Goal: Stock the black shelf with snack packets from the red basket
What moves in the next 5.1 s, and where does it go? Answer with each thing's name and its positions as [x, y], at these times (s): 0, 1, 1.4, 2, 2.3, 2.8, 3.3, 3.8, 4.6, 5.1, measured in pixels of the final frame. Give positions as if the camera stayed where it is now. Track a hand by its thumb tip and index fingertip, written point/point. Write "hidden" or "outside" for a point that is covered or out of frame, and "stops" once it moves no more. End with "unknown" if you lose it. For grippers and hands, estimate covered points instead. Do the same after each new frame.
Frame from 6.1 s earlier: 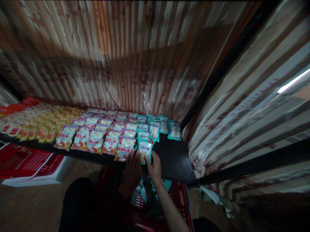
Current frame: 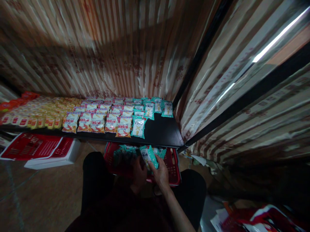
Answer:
teal and white snack packet: [149, 158] [144, 165] [145, 166] [143, 160] [147, 158] [154, 152] [160, 149] [161, 140] [159, 128] [156, 121]
left hand: [145, 164]/[141, 156] [138, 158]/[139, 156] [136, 156]/[141, 157] [136, 152]/[142, 153] [143, 155]/[144, 153] [153, 152]/[150, 145] [156, 151]/[153, 145] [158, 147]/[153, 138] [156, 142]/[154, 131] [155, 137]/[154, 128]
right hand: [150, 161]/[153, 154] [147, 175]/[143, 164] [148, 178]/[144, 168] [147, 174]/[145, 164] [150, 172]/[151, 160] [154, 162]/[159, 151] [162, 154]/[162, 148] [164, 144]/[164, 139] [162, 131]/[160, 130] [159, 124]/[158, 124]

